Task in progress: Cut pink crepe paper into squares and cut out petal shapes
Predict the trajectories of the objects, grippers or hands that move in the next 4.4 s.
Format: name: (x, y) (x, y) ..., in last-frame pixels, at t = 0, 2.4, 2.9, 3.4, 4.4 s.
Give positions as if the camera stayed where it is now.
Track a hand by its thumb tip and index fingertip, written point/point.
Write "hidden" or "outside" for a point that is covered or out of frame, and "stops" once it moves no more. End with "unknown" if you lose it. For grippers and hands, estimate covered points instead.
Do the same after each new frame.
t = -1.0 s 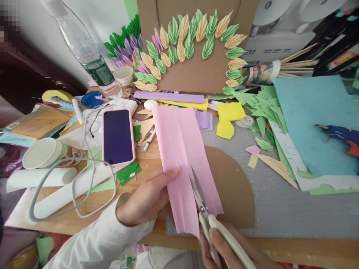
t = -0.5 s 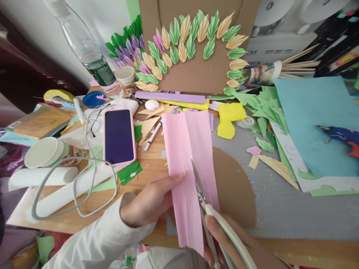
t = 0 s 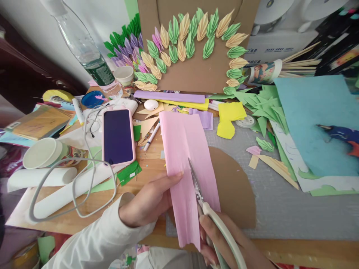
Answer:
white-handled scissors: (203, 206) (292, 250) (256, 184) (238, 151) hidden
creased pink crepe paper sheet: (184, 170) (219, 268) (202, 189) (187, 161) (157, 146)
left hand: (187, 173)/(194, 181) (189, 228)/(216, 245) (161, 161)/(212, 172) (194, 165)/(195, 161) (165, 149)/(159, 134)
right hand: (202, 209)/(202, 240) outside/(225, 234) unknown

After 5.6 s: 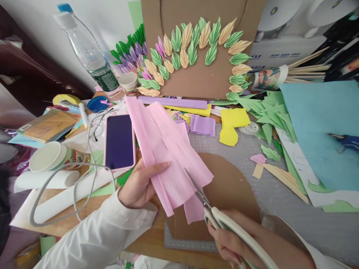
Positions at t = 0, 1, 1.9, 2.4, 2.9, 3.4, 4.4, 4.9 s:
white-handled scissors: hidden (212, 211) (213, 211) (213, 213) (212, 213) (210, 211) (230, 208) (242, 188)
creased pink crepe paper sheet: (163, 153) (166, 156) (170, 160) (169, 161) (169, 162) (173, 166) (165, 160) (188, 191)
left hand: (170, 161)/(171, 146) (175, 167)/(175, 152) (180, 173)/(182, 162) (179, 173)/(181, 160) (181, 176)/(183, 164) (184, 179)/(186, 170) (175, 168)/(174, 152) (201, 220)/(203, 197)

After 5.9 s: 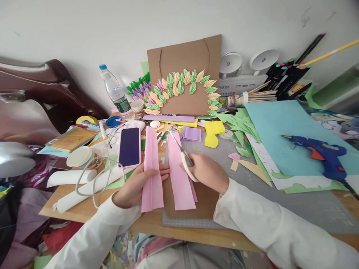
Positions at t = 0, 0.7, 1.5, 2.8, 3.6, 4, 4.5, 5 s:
white-handled scissors: (185, 157) (213, 154) (270, 109) (201, 157) stops
creased pink crepe paper sheet: (151, 169) (169, 171) (232, 125) stops
narrow pink crepe paper strip: (192, 187) (192, 187) (192, 187) (185, 201) (176, 207) (159, 181) (165, 152) (165, 152)
wide pink crepe paper strip: (180, 172) (187, 173) (187, 173) (181, 199) (180, 203) (220, 169) (191, 173) (192, 194)
left hand: (164, 170)/(164, 163) (172, 164)/(181, 180) (173, 155)/(167, 150) (178, 194)/(176, 203) (189, 194)/(170, 201) (167, 155)/(158, 167) (195, 173)/(189, 187) (185, 164)/(190, 167)
right hand: (183, 163)/(189, 169) (197, 162)/(205, 170) (254, 120)/(262, 124) (212, 191)/(208, 177) (200, 164)/(206, 174) (238, 136)/(239, 148) (199, 157)/(201, 158) (203, 167)/(192, 170)

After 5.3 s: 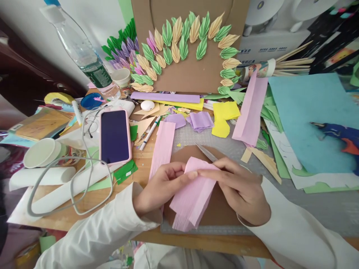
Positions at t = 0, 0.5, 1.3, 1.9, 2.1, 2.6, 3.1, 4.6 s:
wide pink crepe paper strip: (194, 193) (198, 189) (198, 199) (198, 208) (198, 213) (199, 222) (200, 188) (199, 165)
left hand: (197, 173)/(198, 175) (200, 184)/(195, 174) (194, 172)/(198, 175) (198, 181)/(201, 185) (198, 183)/(200, 190) (193, 175)/(198, 179) (200, 181)/(192, 190) (201, 186)/(196, 191)
right hand: (218, 175)/(197, 174) (205, 171)/(205, 171) (202, 174)/(207, 182) (201, 184)/(206, 189) (205, 180)/(211, 192) (213, 180)/(219, 194) unknown

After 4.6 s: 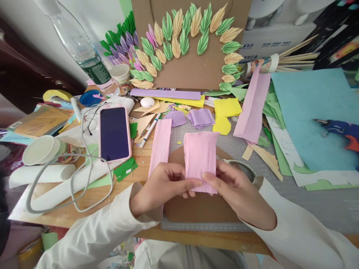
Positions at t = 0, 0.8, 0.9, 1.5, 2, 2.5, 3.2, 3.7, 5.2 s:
wide pink crepe paper strip: (200, 162) (188, 185) (188, 184) (197, 188) (205, 203) (199, 192) (197, 168) (205, 186) (209, 199)
left hand: (202, 183)/(197, 188) (190, 165)/(200, 170) (185, 160)/(200, 161) (174, 149)/(201, 153) (191, 170)/(196, 183) (177, 152)/(186, 164) (196, 174)/(193, 186) (199, 180)/(183, 205) (199, 183)/(195, 204)
right hand: (203, 173)/(199, 173) (194, 193)/(196, 196) (195, 193)/(197, 196) (207, 198)/(213, 201) (216, 208)/(226, 210) (209, 203)/(221, 206) (203, 181)/(204, 184) (210, 180)/(219, 192) (218, 183)/(209, 182)

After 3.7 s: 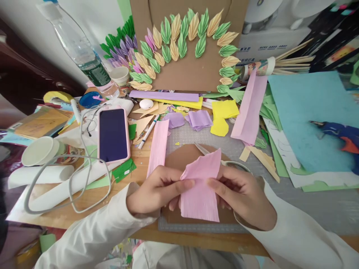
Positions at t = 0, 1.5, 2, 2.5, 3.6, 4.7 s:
wide pink crepe paper strip: (201, 187) (205, 199) (206, 200) (206, 192) (198, 202) (198, 211)
left hand: (195, 181)/(179, 205) (195, 184)/(192, 205) (191, 181)/(196, 197) (185, 171)/(197, 195) (195, 185)/(194, 198) (195, 193)/(175, 210)
right hand: (206, 181)/(215, 193) (214, 184)/(205, 183) (212, 177)/(207, 195) (213, 170)/(214, 191) (203, 182)/(200, 193) (203, 188)/(210, 205)

